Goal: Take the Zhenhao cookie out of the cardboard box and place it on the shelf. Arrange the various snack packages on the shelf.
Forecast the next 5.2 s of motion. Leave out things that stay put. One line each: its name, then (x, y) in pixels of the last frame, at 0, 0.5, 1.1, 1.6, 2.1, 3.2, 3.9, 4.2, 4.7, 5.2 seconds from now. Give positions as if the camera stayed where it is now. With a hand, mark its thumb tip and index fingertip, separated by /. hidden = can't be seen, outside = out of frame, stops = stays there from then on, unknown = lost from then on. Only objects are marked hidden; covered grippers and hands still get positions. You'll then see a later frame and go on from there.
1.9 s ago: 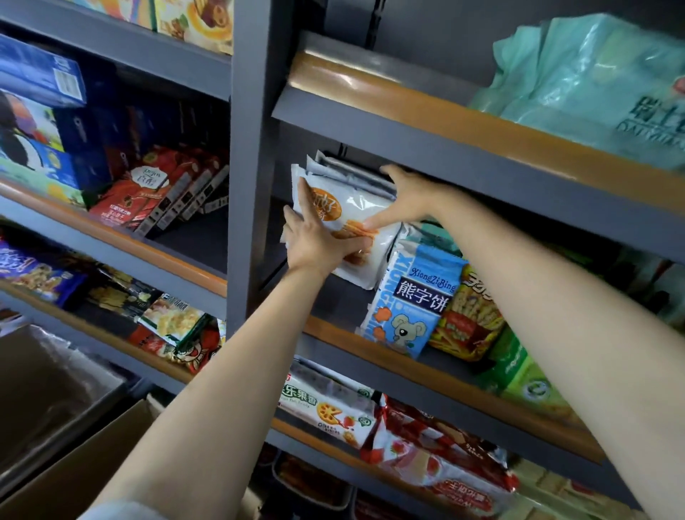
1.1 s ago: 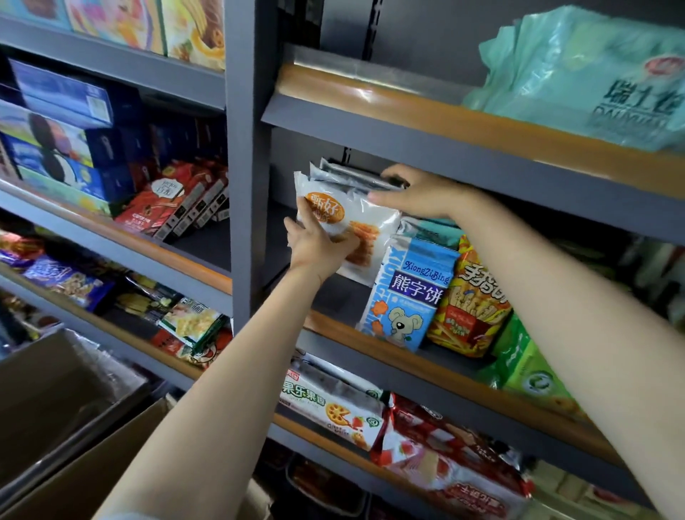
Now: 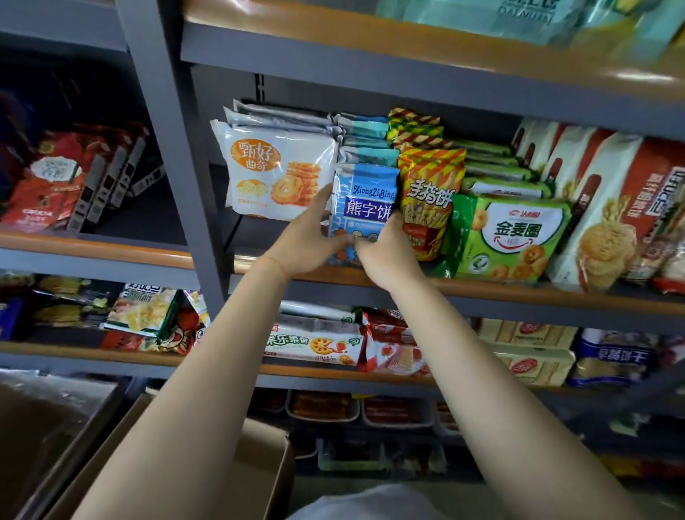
left hand: (353, 235)/(337, 182) (351, 236)/(336, 182) (315, 201)/(290, 159) (291, 168)/(216, 144) (304, 158)/(214, 127) (301, 170)/(281, 146) (400, 249)/(380, 161) (403, 249)/(381, 160) (375, 249)/(331, 170) (455, 230)/(441, 223)
right hand: (355, 235)/(374, 216) (358, 234)/(391, 192) (332, 257)/(332, 166) (310, 193)/(317, 129) (306, 190)/(310, 146) (325, 225)/(354, 155) (407, 212)/(417, 141) (413, 211)/(420, 144) (391, 256)/(389, 240) (500, 242)/(503, 205)

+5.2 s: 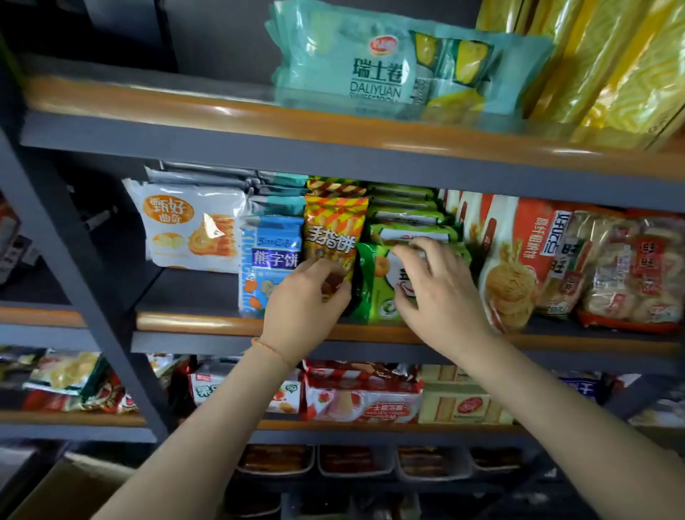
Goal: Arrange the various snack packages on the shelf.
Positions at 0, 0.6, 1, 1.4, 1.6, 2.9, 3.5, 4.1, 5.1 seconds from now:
orange-white fiber biscuit pack: (518, 261) (518, 261) (518, 261) (518, 261) (518, 261) (492, 256) stops
left hand: (349, 280)/(342, 272) (395, 299)/(352, 266) (383, 295)/(343, 265) (391, 292)/(430, 232) (400, 294)/(433, 226) (474, 301)/(457, 231) (471, 312)/(475, 228) (470, 310)/(491, 229) (414, 305)/(399, 238)
right hand: (401, 288)/(400, 253) (413, 311)/(420, 223) (408, 315)/(418, 224) (438, 291)/(467, 259) (435, 283)/(447, 257) (479, 274)/(501, 241) (477, 257)/(496, 229) (480, 256)/(496, 230) (442, 319)/(440, 288)

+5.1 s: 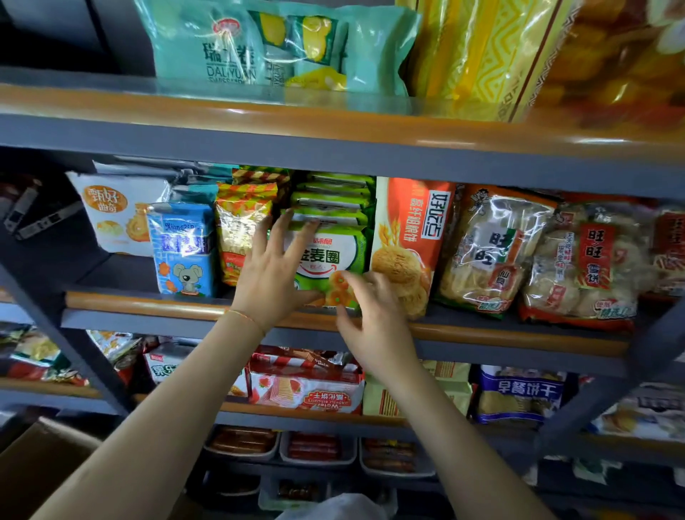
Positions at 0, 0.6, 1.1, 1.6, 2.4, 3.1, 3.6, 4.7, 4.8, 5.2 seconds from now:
green wheat ring biscuit bag: (323, 264) (309, 265) stops
Want Want senbei cracker bag: (495, 250) (495, 250) (497, 246) (483, 238) (490, 233) (481, 231) (474, 226) (481, 227) (480, 226) (472, 225)
left hand: (325, 291)/(309, 224) (357, 267)/(358, 268) (497, 316)/(486, 298) (492, 304)/(479, 261) (491, 292)/(484, 244) (483, 285)/(465, 233) (471, 287)/(461, 233) (514, 245)/(472, 218) (510, 242)/(466, 218) (496, 243)/(461, 220)
right hand: (339, 305)/(341, 273) (430, 304)/(429, 291) (532, 276)/(545, 240) (516, 259)/(517, 224) (521, 259)/(521, 233) (474, 222)/(501, 223) (463, 231)/(497, 218) (500, 218)/(507, 221) (488, 220)/(499, 216) (479, 216)/(496, 213)

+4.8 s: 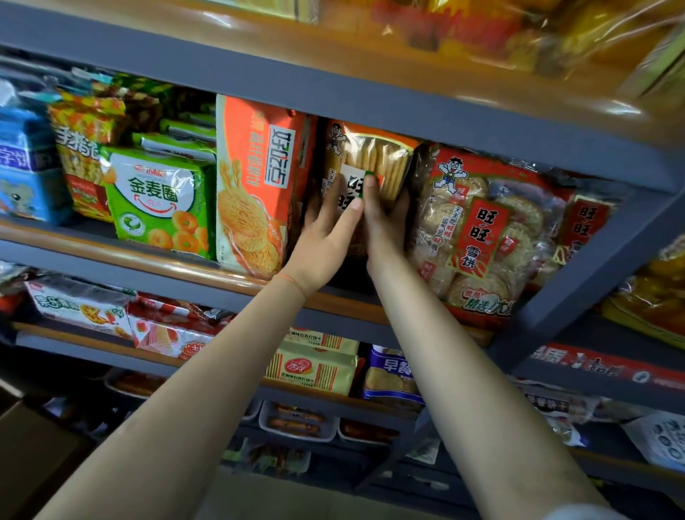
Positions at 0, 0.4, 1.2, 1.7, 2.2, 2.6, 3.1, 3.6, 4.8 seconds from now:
green wheat ring biscuit bag: (159, 202) (159, 202) (159, 202) (161, 199) (176, 206) (179, 206) (159, 200) stops
Want Want snow cracker bag: (479, 236) (479, 236) (479, 236) (479, 236) (479, 236) (479, 236) (471, 238) (463, 220) (461, 218)
left hand: (359, 199)/(340, 170) (359, 202)/(338, 173) (237, 209)/(237, 187) (231, 207)/(213, 168) (213, 210)/(181, 156) (207, 206)/(176, 156) (381, 233)/(388, 225) (425, 258)/(411, 231) (394, 245)/(390, 164)
right hand: (365, 176)/(395, 178) (363, 173)/(397, 175) (326, 220)/(350, 198) (272, 180)/(292, 155) (252, 175)/(288, 170) (247, 184)/(288, 175) (438, 249)/(469, 229) (440, 279)/(486, 237) (435, 251)/(488, 186)

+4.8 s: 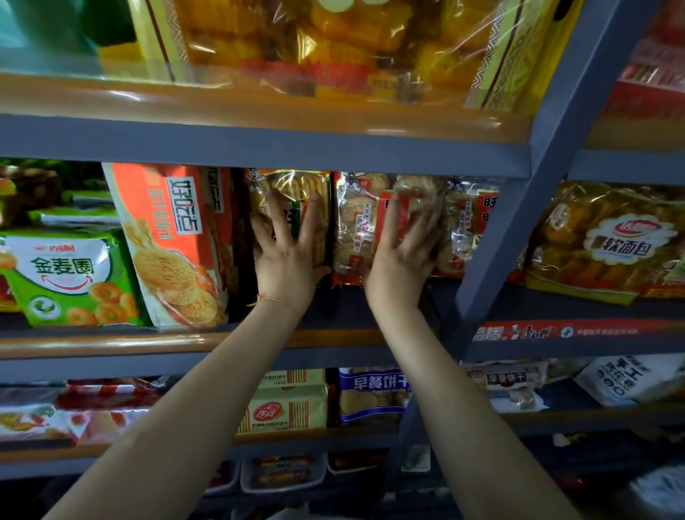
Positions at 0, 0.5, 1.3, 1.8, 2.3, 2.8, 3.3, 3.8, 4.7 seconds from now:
Want Want snow cracker bag: (476, 225) (476, 225) (476, 225) (476, 225) (482, 223) (466, 223) (468, 223) (459, 217) (450, 214)
left hand: (332, 267)/(309, 194) (308, 267)/(305, 194) (405, 286)/(410, 290) (565, 322)/(580, 330) (510, 256)/(470, 234) (494, 242)/(441, 227) (499, 253)/(459, 218) (503, 253)/(464, 218) (506, 253)/(459, 217)
right hand: (371, 263)/(400, 196) (372, 269)/(385, 195) (475, 296)/(462, 307) (570, 300)/(562, 298) (534, 263)/(527, 241) (514, 241)/(510, 242) (517, 234)/(516, 230) (497, 252)/(519, 230) (512, 252)/(532, 205)

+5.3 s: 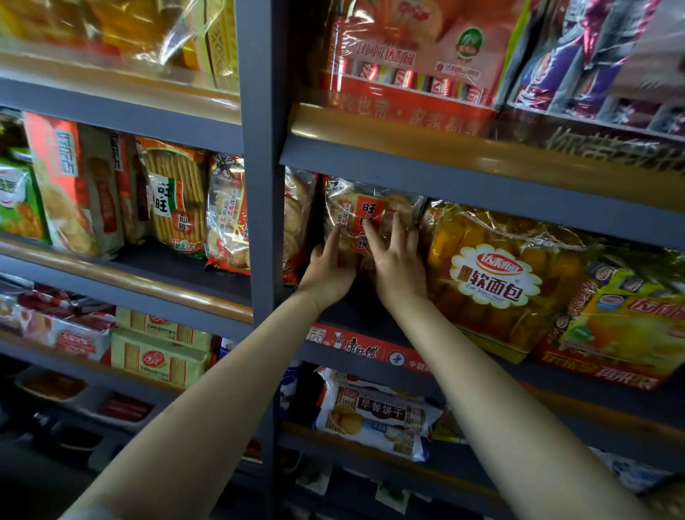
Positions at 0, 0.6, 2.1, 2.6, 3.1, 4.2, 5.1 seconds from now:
Want Want snow cracker bag: (255, 218) (255, 218) (263, 213) (281, 215) (274, 213) (259, 215) (259, 215)
small yellow soft bread bag: (498, 278) (498, 278) (498, 278) (498, 278) (498, 278) (498, 278) (468, 267)
left hand: (353, 269)/(345, 225) (369, 257)/(345, 227) (203, 240)/(219, 238) (220, 231)/(226, 226) (160, 232)/(167, 207) (365, 290)/(374, 297) (468, 267)/(413, 240)
right hand: (390, 262)/(371, 215) (369, 279)/(390, 230) (215, 248)/(262, 231) (233, 236)/(270, 222) (191, 233)/(210, 206) (433, 280)/(454, 264) (490, 302)/(533, 258)

